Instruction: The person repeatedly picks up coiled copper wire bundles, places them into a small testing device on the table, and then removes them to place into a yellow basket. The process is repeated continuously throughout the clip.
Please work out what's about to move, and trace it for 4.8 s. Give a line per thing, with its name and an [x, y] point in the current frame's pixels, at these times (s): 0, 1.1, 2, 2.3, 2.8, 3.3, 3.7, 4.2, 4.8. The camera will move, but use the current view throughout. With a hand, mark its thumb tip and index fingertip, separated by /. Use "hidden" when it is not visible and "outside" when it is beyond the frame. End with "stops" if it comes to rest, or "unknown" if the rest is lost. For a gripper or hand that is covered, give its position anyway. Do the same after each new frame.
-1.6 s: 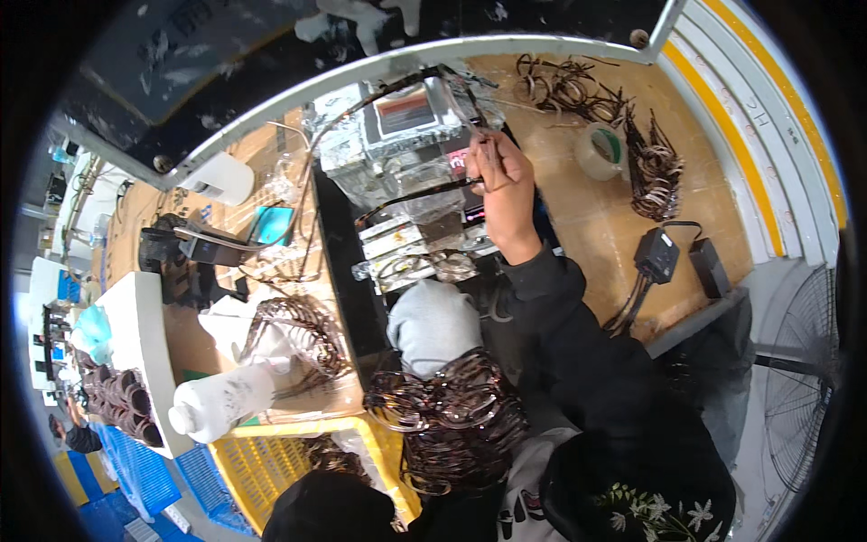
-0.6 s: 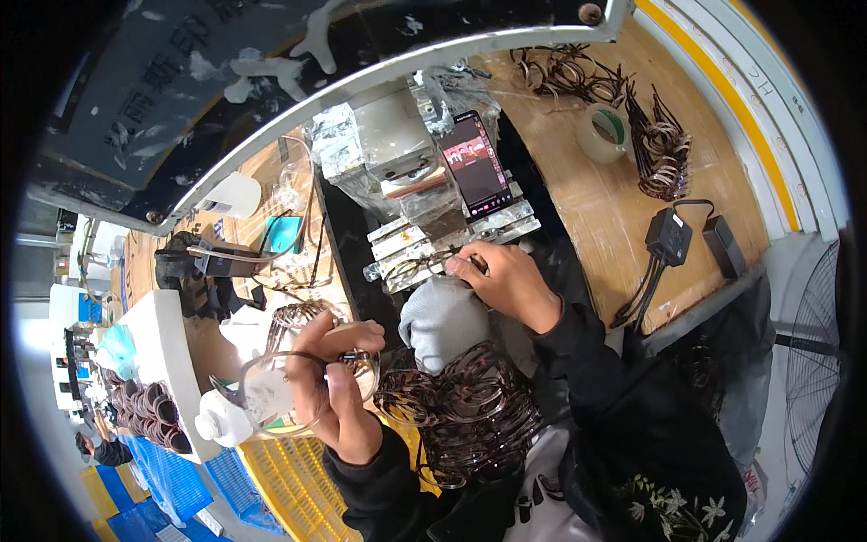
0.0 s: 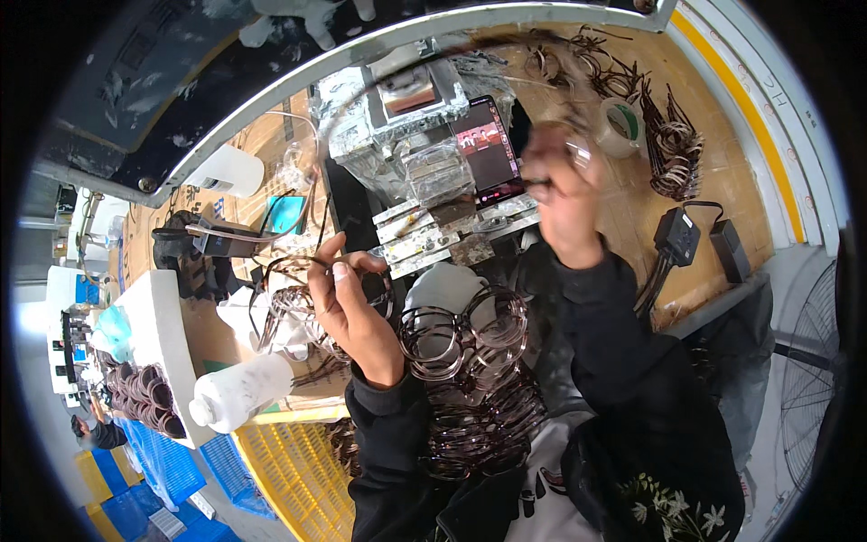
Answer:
brown eyeglass frame: [463, 325] [458, 322] [459, 109] [477, 213] hidden hidden hidden hidden hidden
brown eyeglass frame: hidden hidden hidden hidden [459, 325] [521, 131] [514, 91] [458, 107] [517, 157]
bunch of brown eyeglass frames: hidden [283, 298] [297, 306] [295, 282] [302, 304] [299, 298] [296, 295] [305, 304] [305, 312]
left hand: [338, 266]/[342, 241] [327, 278]/[304, 245] [309, 309]/[320, 272] [253, 337]/[332, 243] [342, 289]/[306, 253] [338, 283]/[309, 256] [356, 289]/[326, 263] [275, 320]/[311, 259] [264, 326]/[315, 262]
right hand: [546, 139]/[541, 146] [490, 302]/[487, 288] [489, 119]/[475, 117] [508, 180]/[494, 176] [495, 333]/[497, 321] [574, 153]/[548, 142] [551, 126]/[532, 118] [492, 125]/[483, 131] [529, 153]/[517, 158]

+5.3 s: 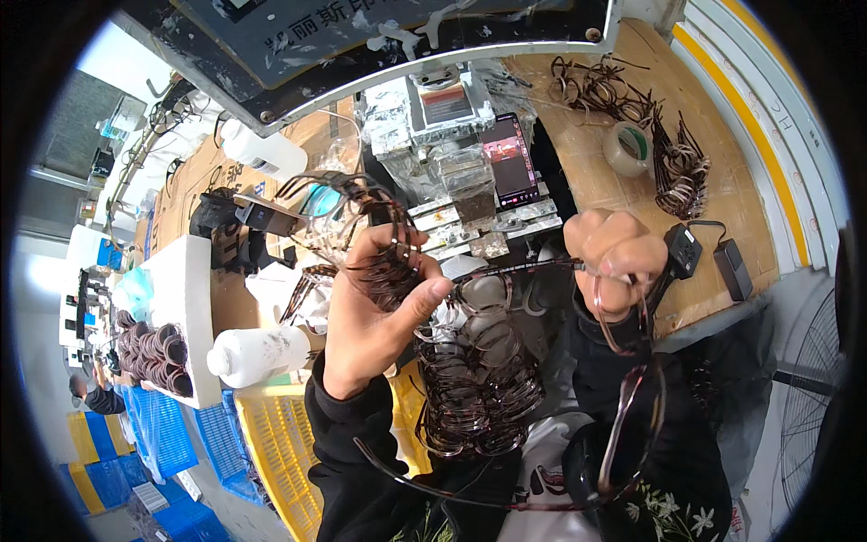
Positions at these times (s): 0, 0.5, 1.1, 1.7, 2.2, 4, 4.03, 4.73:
brown eyeglass frame: [630, 379] [636, 420] [639, 423] [626, 394] [589, 382] hidden hidden hidden
brown eyeglass frame: hidden hidden hidden hidden hidden [464, 302] [464, 301] [551, 108]
bunch of brown eyeglass frames: [363, 237] [434, 240] [479, 244] [472, 235] [471, 230] [322, 281] [321, 281] [330, 270]
left hand: [451, 286]/[423, 245] [510, 311]/[482, 290] [552, 324]/[527, 296] [528, 283]/[513, 292] [528, 293]/[507, 289] [354, 268]/[325, 238] [350, 270]/[322, 241] [389, 268]/[369, 249]
right hand: [619, 285]/[594, 266] [654, 353]/[613, 329] [641, 336]/[601, 317] [575, 277]/[577, 290] [556, 303]/[553, 297] [492, 279]/[491, 267] [495, 276]/[494, 265] [570, 133]/[560, 125]

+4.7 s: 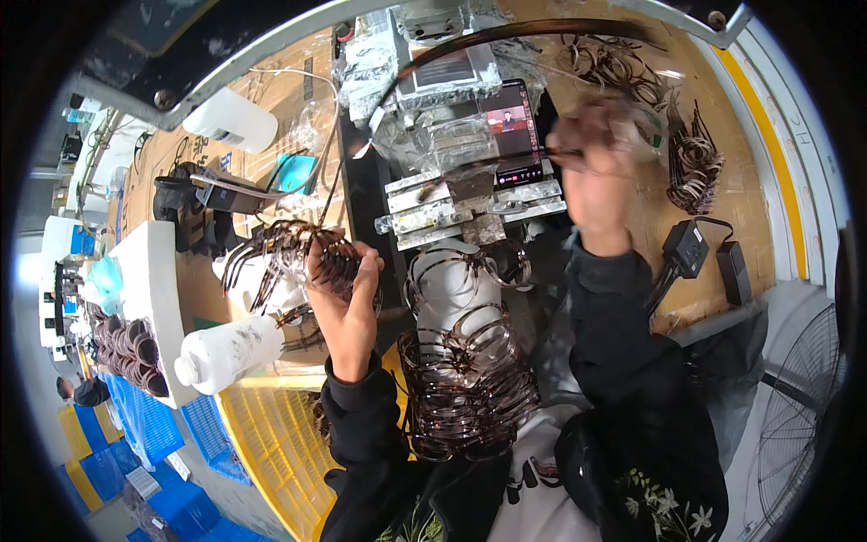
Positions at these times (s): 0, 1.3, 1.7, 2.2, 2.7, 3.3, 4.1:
brown eyeglass frame: [467, 268] [467, 268] [478, 289] [592, 322] [487, 87] [391, 253] hidden
brown eyeglass frame: hidden hidden hidden hidden [463, 278] [520, 208] [592, 116]
bunch of brown eyeglass frames: [301, 260] [299, 280] [303, 243] [357, 228] [295, 307] [335, 244] [303, 306]
left hand: [369, 257]/[345, 234] [405, 271]/[308, 217] [383, 245]/[344, 208] [418, 276]/[399, 248] [353, 283]/[293, 258] [270, 279]/[345, 186] [273, 318]/[268, 245]
right hand: [597, 114]/[584, 102] [506, 230]/[494, 207] [511, 260]/[514, 250] [601, 254]/[604, 240] [515, 107]/[509, 97] [489, 207]/[483, 196] [581, 140]/[566, 124]

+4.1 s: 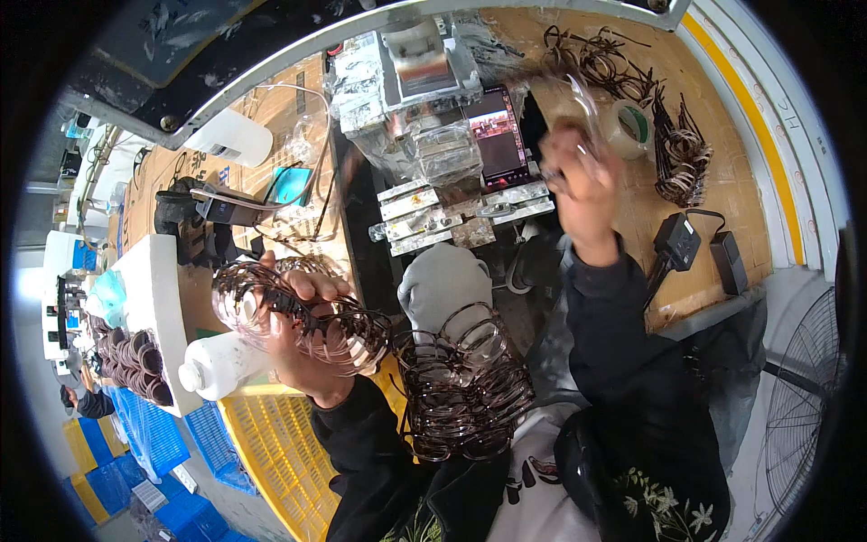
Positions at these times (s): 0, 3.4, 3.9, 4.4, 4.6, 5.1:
bunch of brown eyeglass frames: [301, 312] [362, 451] [351, 431] hidden hidden hidden
left hand: [272, 322]/[266, 254] [343, 463]/[363, 469] [331, 450]/[344, 453] [310, 454]/[297, 452] [402, 462]/[356, 439] [464, 447]/[425, 421]

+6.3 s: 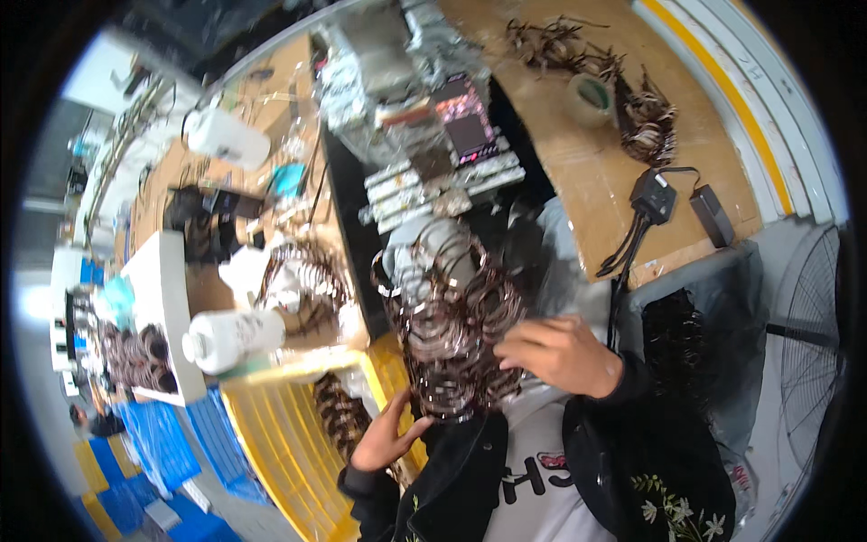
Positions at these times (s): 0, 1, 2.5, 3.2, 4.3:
brown eyeglass frame: hidden [441, 79] [315, 277] [330, 233] hidden
brown eyeglass frame: hidden hidden [543, 76] [486, 109] hidden
left hand: [429, 414]/[405, 380] [422, 352]/[430, 304] [323, 263]/[325, 236] [255, 236]/[336, 173] [342, 223]/[326, 190]
right hand: [513, 363]/[512, 352] [470, 95]/[464, 103] [514, 102]/[501, 93] [477, 114]/[466, 107] [578, 144]/[575, 134]

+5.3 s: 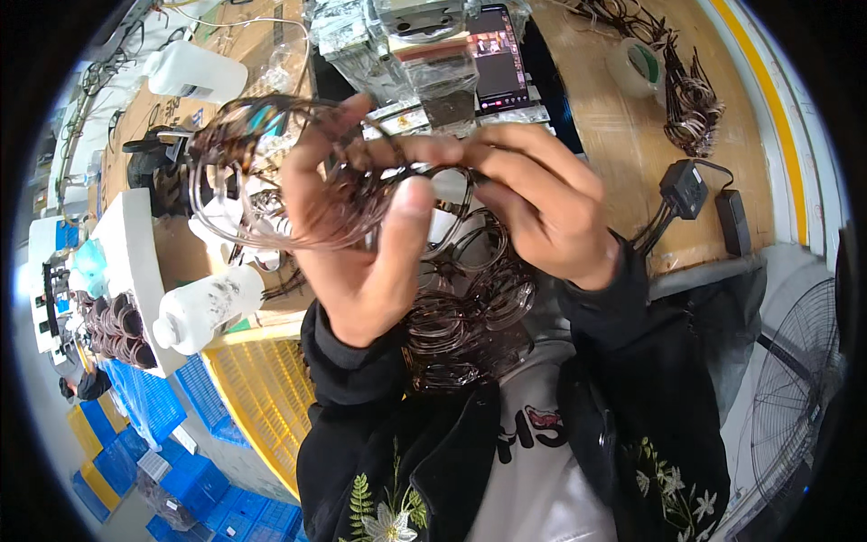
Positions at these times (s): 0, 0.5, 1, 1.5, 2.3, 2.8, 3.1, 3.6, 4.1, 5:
brown eyeglass frame: hidden [477, 308] [658, 52] [458, 3] hidden hidden hidden hidden hidden hidden
brown eyeglass frame: hidden hidden hidden hidden [474, 297] [679, 120] [452, 8] [422, 17] [651, 206] [409, 280]
bunch of brown eyeglass frames: [284, 169] [289, 199] [304, 207] [302, 208] [298, 222] [299, 220] [289, 221] [299, 204] [275, 197] [273, 277]
left hand: [416, 186]/[347, 109] [340, 180]/[308, 150] [344, 190]/[321, 163] [305, 195]/[318, 161] [319, 207]/[284, 149] [328, 205]/[291, 170] [324, 207]/[276, 171] [338, 191]/[297, 152] [370, 187]/[304, 149] [354, 350]/[334, 194]
right hand: [483, 198]/[480, 171] [531, 284]/[526, 272] [613, 81]/[604, 65] [505, 27]/[487, 26] [525, 284]/[527, 266] [650, 112]/[629, 102] [500, 27]/[482, 40] [483, 31]/[471, 35] [622, 88]/[589, 87] [524, 191]/[530, 177]

